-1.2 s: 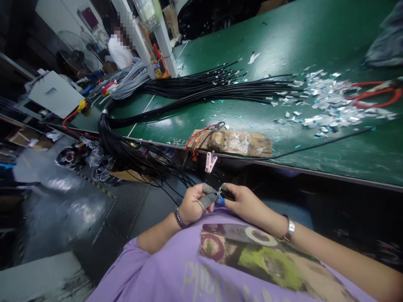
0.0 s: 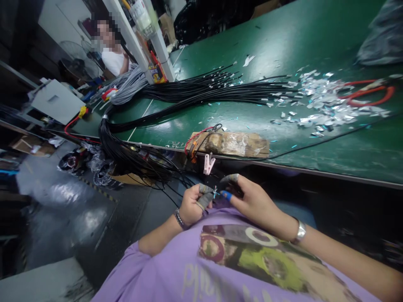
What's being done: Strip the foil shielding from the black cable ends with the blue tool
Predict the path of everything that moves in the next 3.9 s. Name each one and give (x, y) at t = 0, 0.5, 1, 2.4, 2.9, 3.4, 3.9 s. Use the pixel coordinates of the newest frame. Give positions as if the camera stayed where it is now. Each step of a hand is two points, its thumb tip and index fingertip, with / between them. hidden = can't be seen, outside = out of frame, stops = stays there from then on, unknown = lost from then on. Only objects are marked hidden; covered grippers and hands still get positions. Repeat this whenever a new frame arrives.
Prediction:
left hand: (216, 194)/(211, 199) (211, 196)/(214, 198) (199, 184)/(199, 187) (217, 187)/(212, 197) (232, 192)/(219, 198) (216, 192)/(209, 198) (216, 195)/(214, 201)
right hand: (225, 192)/(222, 187) (218, 194)/(221, 199) (222, 206)/(230, 209) (234, 194)/(229, 197) (233, 197)/(243, 199) (235, 191)/(243, 198) (222, 194)/(224, 199)

